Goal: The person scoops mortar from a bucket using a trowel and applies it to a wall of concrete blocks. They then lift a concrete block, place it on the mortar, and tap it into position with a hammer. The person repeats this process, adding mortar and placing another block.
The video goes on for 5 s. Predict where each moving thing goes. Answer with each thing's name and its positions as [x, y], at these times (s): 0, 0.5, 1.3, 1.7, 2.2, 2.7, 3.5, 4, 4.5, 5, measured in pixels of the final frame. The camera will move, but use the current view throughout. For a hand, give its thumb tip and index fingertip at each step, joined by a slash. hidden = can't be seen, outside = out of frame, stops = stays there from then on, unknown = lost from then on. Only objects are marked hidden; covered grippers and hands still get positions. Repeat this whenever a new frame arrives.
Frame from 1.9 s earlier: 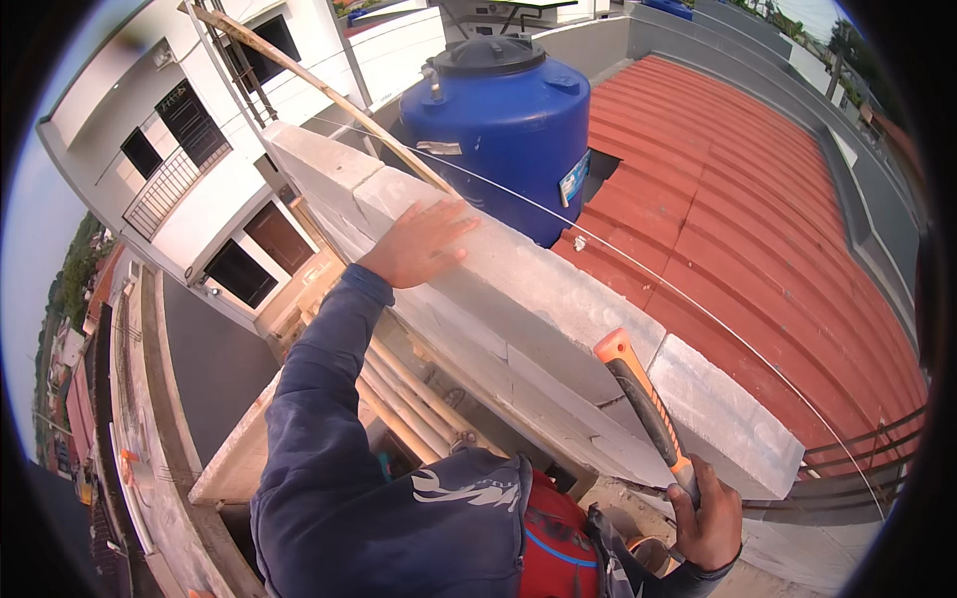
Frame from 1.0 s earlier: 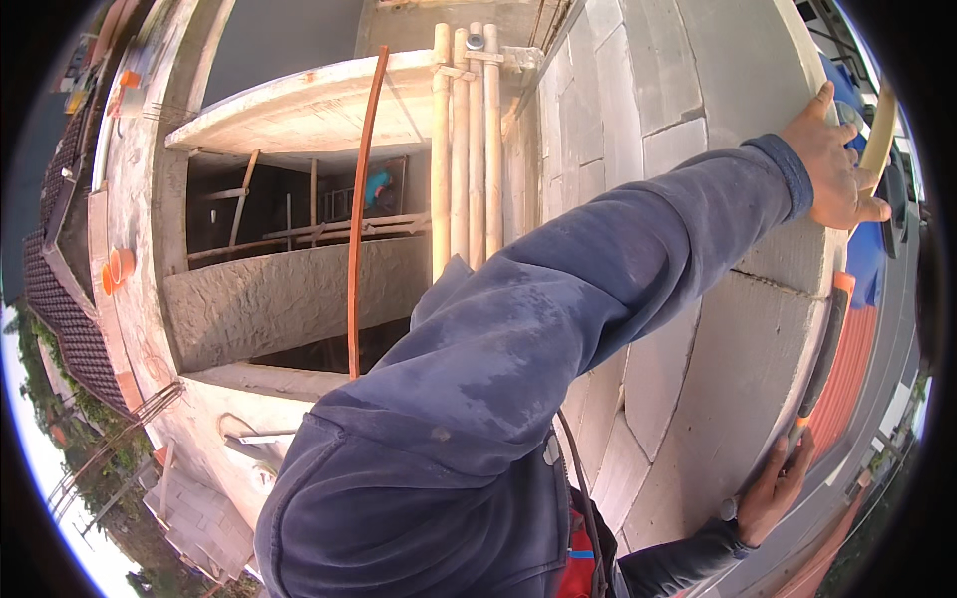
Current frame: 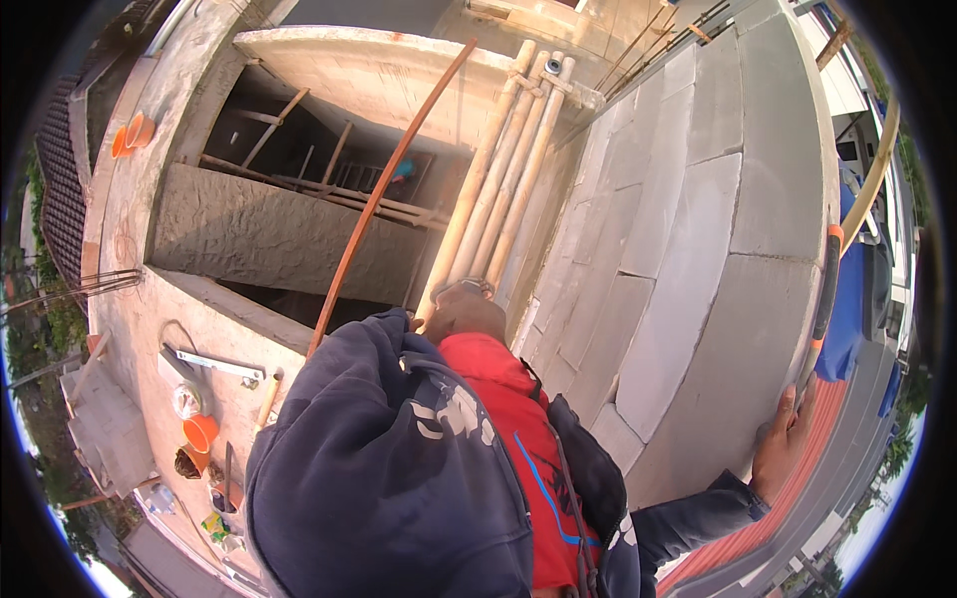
left hand: [430, 319]/[417, 321] [419, 339]/[411, 344] [430, 283]/[421, 284] [426, 288]/[420, 287] [414, 315]/[417, 318] [438, 272]/[445, 284] [477, 294]/[459, 303] [492, 278]/[466, 294] [487, 277]/[480, 293] [486, 276]/[484, 292]
right hand: [794, 389]/[820, 376] [796, 381]/[821, 367] [783, 376]/[814, 367] [815, 258]/[850, 258] [677, 146]/[698, 127] [559, 224]/[557, 220] [512, 202]/[513, 195] [512, 225]/[504, 218] [502, 213]/[499, 200] [499, 215]/[498, 201]

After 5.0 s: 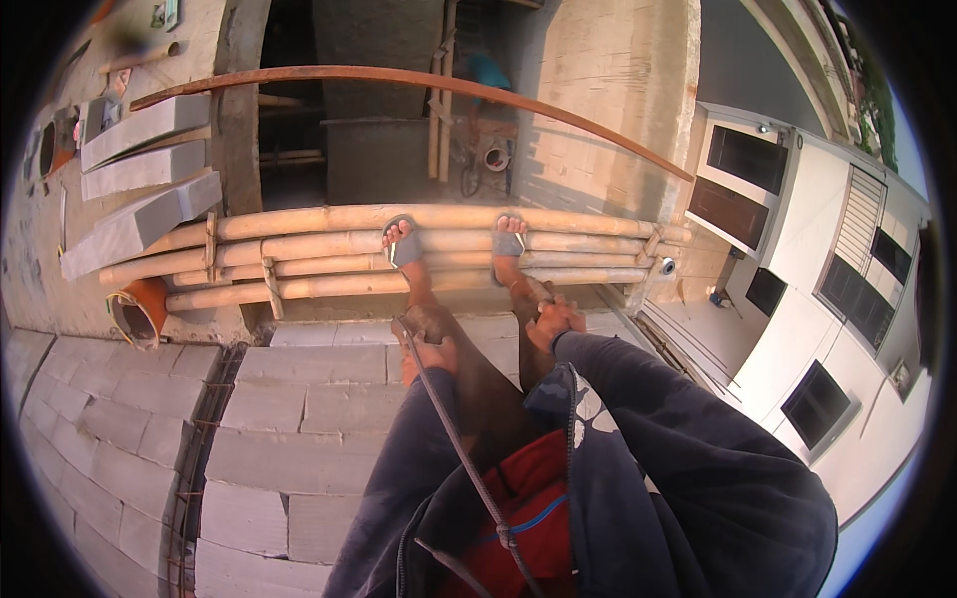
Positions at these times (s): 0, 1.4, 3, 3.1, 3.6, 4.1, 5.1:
left hand: [447, 340]/[420, 333] [438, 340]/[415, 334] [417, 423]/[404, 399] [412, 431]/[402, 409] [385, 469]/[381, 450] [383, 469]/[379, 452] [395, 481]/[392, 468]
right hand: [531, 325]/[544, 309] [528, 316]/[542, 297] [600, 368]/[594, 355] [599, 375]/[591, 361] [585, 410]/[577, 395] [574, 410]/[567, 396] [613, 425]/[605, 415]

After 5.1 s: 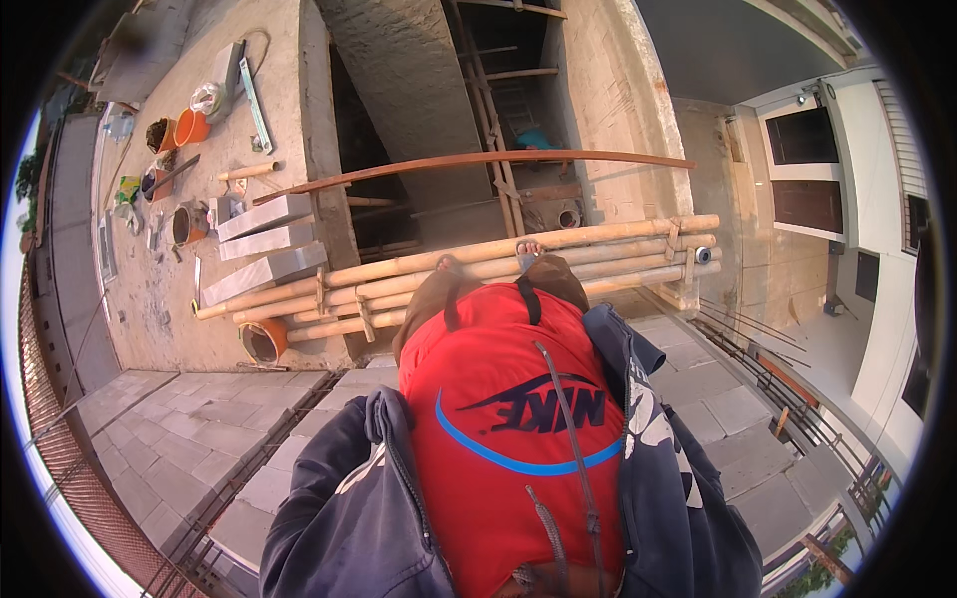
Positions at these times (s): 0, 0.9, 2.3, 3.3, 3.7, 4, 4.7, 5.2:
left hand: [402, 395]/[405, 391] [355, 347]/[374, 352] [437, 365]/[436, 369] [429, 419]/[439, 416] [447, 418]/[454, 414] [457, 413]/[461, 412] [440, 388]/[451, 383] [433, 375]/[444, 369]
right hand: [612, 381]/[609, 376] [603, 302]/[605, 299] [617, 280]/[618, 280] [423, 254]/[424, 247] [353, 288]/[354, 282] [333, 326]/[338, 319] [264, 319]/[262, 306] [254, 327]/[253, 318]

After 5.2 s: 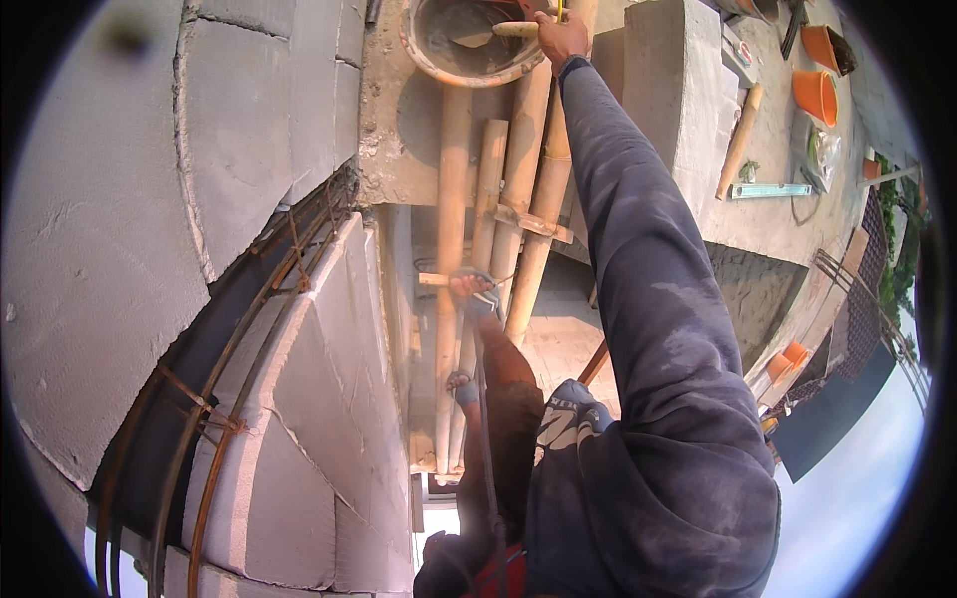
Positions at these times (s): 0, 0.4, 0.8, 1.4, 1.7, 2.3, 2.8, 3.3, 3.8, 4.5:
orange mortar bucket with yellow and green handle: [477, 33] [471, 35] [549, 503] [515, 570] [500, 517] [494, 538] [489, 567] [450, 592] [475, 579] [490, 585]
mortar trowel with wooden handle: [492, 33] [492, 33] [492, 33] [492, 33] [516, 593] [525, 544] [508, 579] outside outside [534, 583]
left hand: [448, 510]/[451, 510] [434, 508]/[436, 506] [383, 489]/[382, 460] outside/[429, 569] [450, 571]/[428, 558] outside/[434, 584] outside outside outside outside
right hand: [527, 15]/[543, 13] [449, 52]/[477, 65] outside/[618, 567] outside [544, 596]/outside [552, 548]/[554, 534] outside outside outside [548, 589]/[553, 577]

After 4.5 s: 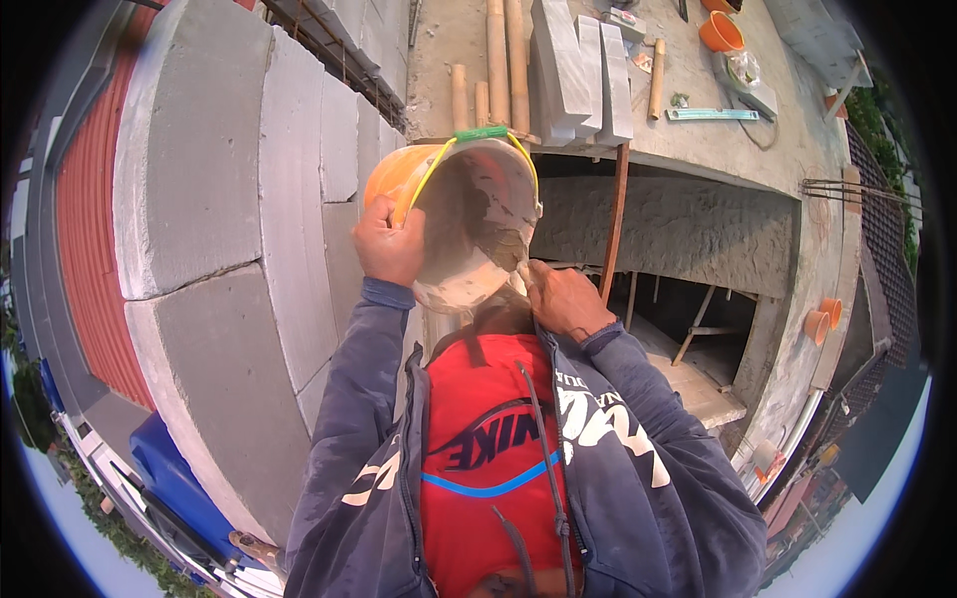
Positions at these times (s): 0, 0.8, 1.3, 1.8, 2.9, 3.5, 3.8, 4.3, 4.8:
orange mortar bucket with yellow and green handle: [458, 224] [455, 202] [418, 239] [420, 247] [422, 215] [430, 207] [432, 228] [432, 269] [433, 238]
mortar trowel with wooden handle: [511, 260] [464, 267] [428, 288] [351, 134] [218, 73] [233, 83] [260, 120] [140, 175] [425, 149]
left hand: [410, 212]/[400, 221] [410, 197]/[403, 207] [335, 243]/[352, 242] [384, 256]/[383, 267] [405, 243]/[407, 255] [410, 222]/[410, 235] [414, 243]/[411, 254] [406, 281]/[406, 290] [405, 249]/[404, 248]
right hand: [533, 284]/[535, 264] [498, 315]/[487, 281] [480, 315]/[467, 294] [438, 209]/[421, 189] [286, 15]/[255, 4] [309, 75]/[275, 44] [325, 156]/[314, 119] [180, 181]/[221, 180] [487, 193]/[498, 193]

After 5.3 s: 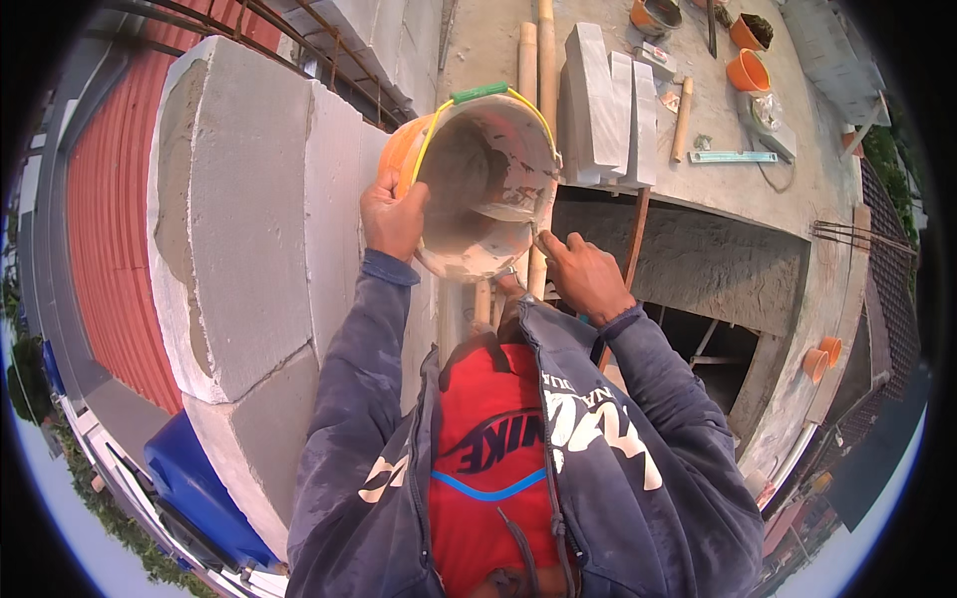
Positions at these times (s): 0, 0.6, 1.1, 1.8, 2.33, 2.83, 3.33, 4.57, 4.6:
orange mortar bucket with yellow and green handle: [474, 185] [482, 148] [439, 181] [444, 265] [476, 287] [443, 276] [443, 293] [451, 298] [453, 301]
mortar trowel with wooden handle: [516, 218] [471, 223] [473, 187] [274, 295] [359, 344] [500, 281] [465, 295] [236, 396] [249, 399]
left hand: [423, 188]/[416, 197] [441, 136]/[430, 148] [361, 186]/[382, 210] [436, 258]/[434, 267] [442, 257]/[441, 261] [409, 279]/[404, 287] [387, 288]/[387, 279] [440, 273]/[436, 279] [440, 276]/[436, 283]
right hand: [554, 262]/[549, 234] [490, 257]/[489, 231] [547, 224]/[512, 225] [330, 234]/[254, 262] [419, 295]/[348, 332] [559, 327]/[547, 297] [501, 337]/[497, 308] [341, 417]/[285, 410] [336, 405]/[281, 410]

